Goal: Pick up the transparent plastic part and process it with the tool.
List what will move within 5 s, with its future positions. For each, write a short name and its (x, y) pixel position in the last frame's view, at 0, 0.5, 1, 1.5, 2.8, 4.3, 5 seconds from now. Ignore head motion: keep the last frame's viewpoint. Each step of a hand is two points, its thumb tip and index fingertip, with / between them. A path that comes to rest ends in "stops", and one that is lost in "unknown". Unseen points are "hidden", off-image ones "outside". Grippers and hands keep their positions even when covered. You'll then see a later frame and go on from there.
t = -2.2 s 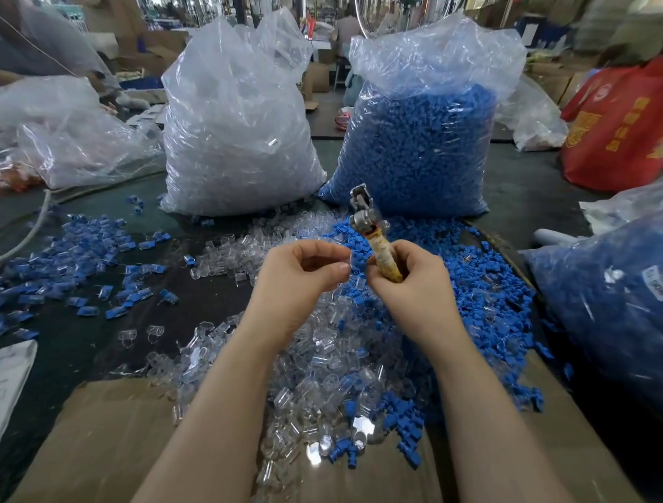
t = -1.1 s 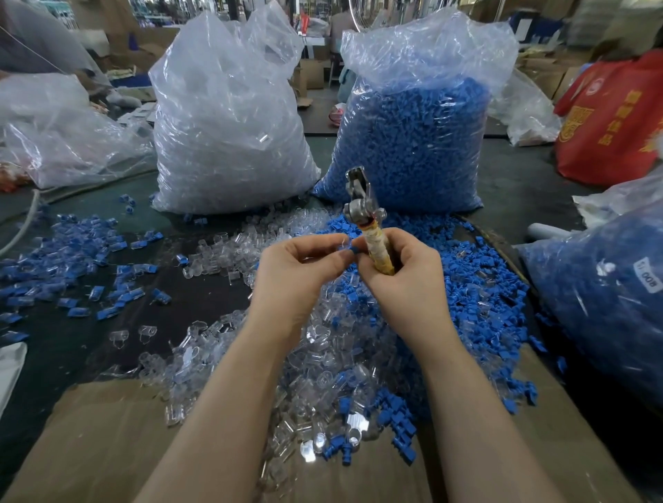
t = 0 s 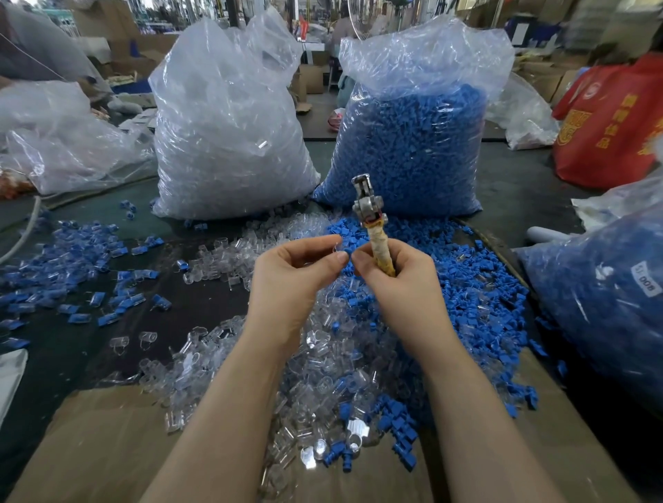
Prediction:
pliers with taped yellow handle: (375, 227) (366, 255) (358, 264) (357, 267) (376, 263) (400, 271) (402, 251)
transparent plastic part: (338, 247) (325, 229) (322, 227) (324, 234) hidden hidden hidden
small blue plastic insert: (343, 251) (330, 239) (327, 240) (326, 244) hidden hidden hidden
left hand: (345, 258)/(341, 241) (328, 245)/(322, 227) (326, 246)/(320, 224) (331, 251)/(323, 227) (229, 237)/(223, 240) (273, 293)/(260, 291) (285, 270)/(280, 273)
right hand: (354, 252)/(356, 268) (352, 288)/(358, 285) (353, 299)/(360, 291) (373, 304)/(362, 295) (382, 284)/(393, 264) (421, 303)/(432, 302) (410, 274)/(422, 281)

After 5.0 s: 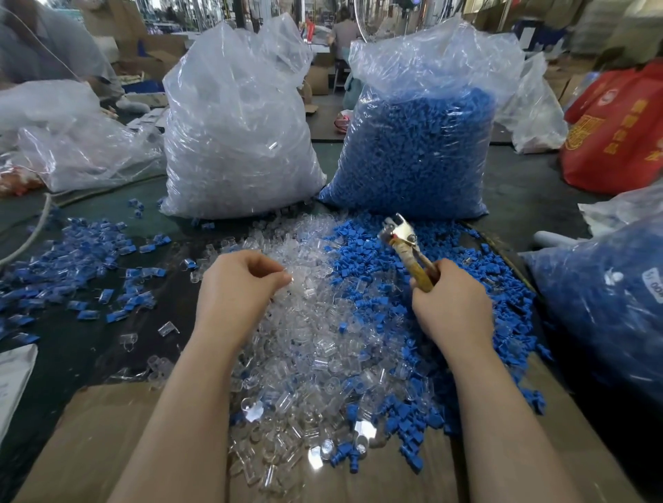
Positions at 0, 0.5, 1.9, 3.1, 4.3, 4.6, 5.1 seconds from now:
pliers with taped yellow handle: (408, 253) (419, 218) (391, 217) (376, 221) (357, 262) stops
transparent plastic part: (289, 277) (320, 243) (355, 249) (341, 242) (318, 231) (317, 230) (319, 235)
small blue plastic insert: hidden hidden (361, 251) (342, 248) (323, 240) stops
left hand: (292, 270)/(287, 274) (324, 250)/(313, 239) (351, 256)/(351, 246) (343, 253)/(339, 240) (321, 246)/(315, 223) (320, 246)/(314, 223) (321, 248)/(321, 225)
right hand: (416, 277)/(429, 283) (395, 247)/(391, 255) (363, 253)/(374, 248) (360, 260)/(365, 254) (363, 304)/(365, 290) (360, 307)/(363, 293) (374, 310)/(365, 298)

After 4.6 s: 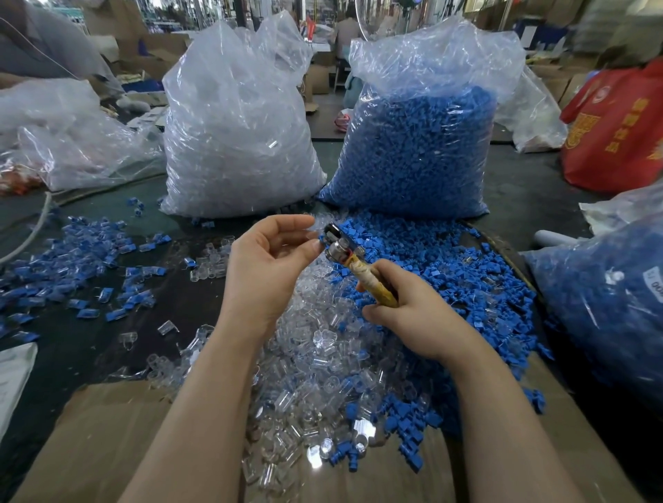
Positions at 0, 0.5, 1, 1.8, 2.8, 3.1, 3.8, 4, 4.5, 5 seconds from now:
pliers with taped yellow handle: (356, 262) (354, 263) (398, 249) (405, 275) (399, 277) (394, 276) (412, 215) (403, 216) (376, 225) (381, 222)
transparent plastic part: (317, 229) (320, 234) (192, 250) (171, 277) stops
small blue plastic insert: (322, 240) (321, 241) (196, 251) hidden hidden hidden hidden hidden hidden hidden
transparent plastic part: hidden hidden hidden hidden (321, 258) (326, 262) (344, 256) (349, 259) (349, 261) (351, 256)
left hand: (320, 245)/(315, 222) (321, 247)/(321, 225) (189, 246)/(197, 244) (270, 277)/(263, 280) (329, 269)/(317, 258) (338, 271)/(329, 259) (347, 268)/(341, 251) (354, 271)/(349, 254) (349, 269)/(353, 254) (355, 267)/(353, 247)
right hand: (360, 307)/(364, 293) (375, 309)/(365, 297) (416, 274)/(415, 261) (430, 301)/(437, 299) (421, 302)/(430, 304) (420, 300)/(427, 301) (379, 250)/(381, 251) (368, 252)/(375, 253) (361, 259)/(368, 267) (360, 258)/(361, 261)

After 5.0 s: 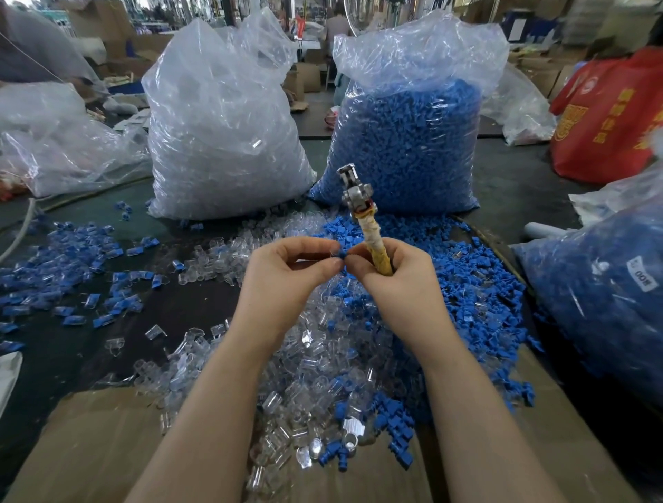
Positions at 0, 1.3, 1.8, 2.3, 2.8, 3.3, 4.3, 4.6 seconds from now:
pliers with taped yellow handle: (366, 219) (347, 258) (347, 259) (348, 264) (348, 260) (397, 248) (394, 271) (393, 271)
transparent plastic part: (337, 254) (305, 229) (305, 230) (309, 230) (302, 231) (153, 273) (159, 275) (159, 275)
small blue plastic insert: (342, 253) (312, 242) (312, 238) (315, 239) (307, 240) hidden hidden hidden
left hand: (341, 265)/(339, 245) (311, 243)/(303, 225) (311, 245)/(303, 225) (314, 247)/(304, 224) (307, 248)/(303, 225) (150, 273)/(163, 266) (261, 295)/(255, 292) (253, 304)/(257, 295)
right hand: (346, 255)/(347, 259) (347, 297)/(360, 289) (347, 298)/(360, 287) (368, 304)/(365, 293) (365, 297)/(363, 286) (414, 266)/(419, 256) (415, 297)/(426, 290) (420, 297)/(428, 296)

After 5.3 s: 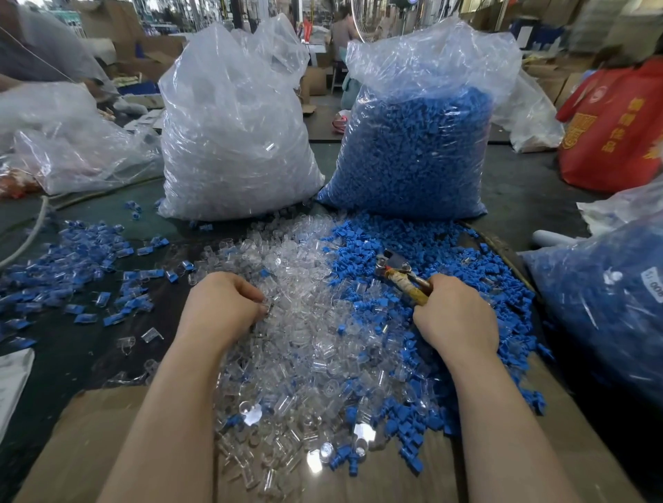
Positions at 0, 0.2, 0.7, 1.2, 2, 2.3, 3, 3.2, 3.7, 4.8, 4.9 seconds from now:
pliers with taped yellow handle: (399, 277) (399, 273) (407, 238) (393, 227) (370, 234) (369, 233) (375, 233) (375, 244) (359, 266) (355, 273) (357, 268)
transparent plastic part: hidden (272, 278) (335, 261) (340, 258) (351, 264) (347, 261) (344, 248) (333, 241) (319, 233) (320, 243) (314, 238)
small blue plastic insert: hidden hidden hidden hidden (355, 264) (352, 261) (344, 252) (336, 246) (324, 242) (323, 250) (316, 247)
left hand: (262, 305)/(264, 300) (275, 276)/(271, 276) (332, 274)/(329, 257) (342, 269)/(339, 253) (347, 277)/(350, 259) (353, 273)/(350, 254) (345, 260)/(343, 243) (338, 256)/(331, 237) (326, 252)/(317, 226) (324, 259)/(317, 229) (315, 259)/(315, 233)
right hand: (424, 302)/(429, 297) (422, 299)/(429, 296) (398, 271)/(405, 276) (370, 262)/(373, 263) (359, 267)/(360, 266) (360, 270)/(356, 263) (357, 264)/(359, 265) (360, 279)/(362, 275) (358, 301)/(368, 294) (373, 308)/(372, 302) (371, 302)/(374, 295)

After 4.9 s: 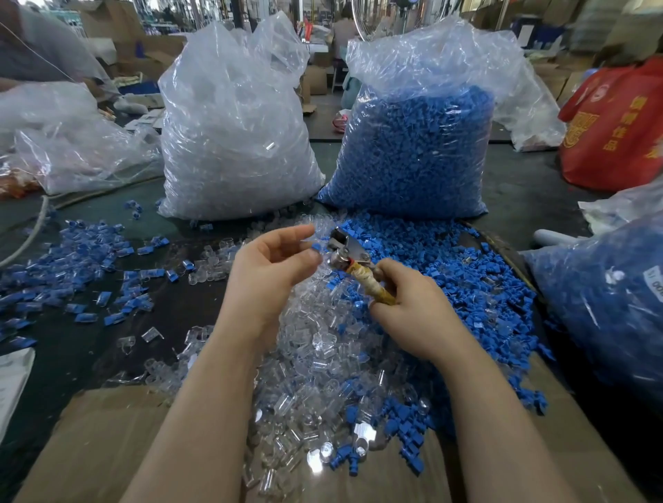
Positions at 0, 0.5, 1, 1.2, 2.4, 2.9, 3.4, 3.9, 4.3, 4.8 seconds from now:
pliers with taped yellow handle: (357, 268) (400, 264) (403, 278) (402, 279) (401, 274) (399, 241) (393, 227) (385, 233) (382, 234) (377, 236)
transparent plastic part: (314, 238) (189, 268) (166, 289) stops
transparent plastic part: hidden hidden hidden hidden (301, 250) (328, 255) (343, 260) (347, 262) (351, 259) (348, 256)
left hand: (315, 259)/(315, 233) (184, 268)/(194, 260) (255, 288)/(260, 278) (255, 309)/(272, 300) (295, 257)/(299, 245) (323, 270)/(327, 253) (341, 274)/(344, 259) (341, 274)/(346, 260) (345, 273)/(351, 258) (355, 269)/(352, 251)
right hand: (371, 302)/(374, 295) (418, 283)/(421, 273) (427, 301)/(434, 298) (424, 301)/(431, 297) (426, 302)/(432, 304) (397, 267)/(396, 269) (366, 256)/(380, 255) (364, 259)/(380, 257) (361, 259)/(377, 260) (360, 261)/(372, 263)

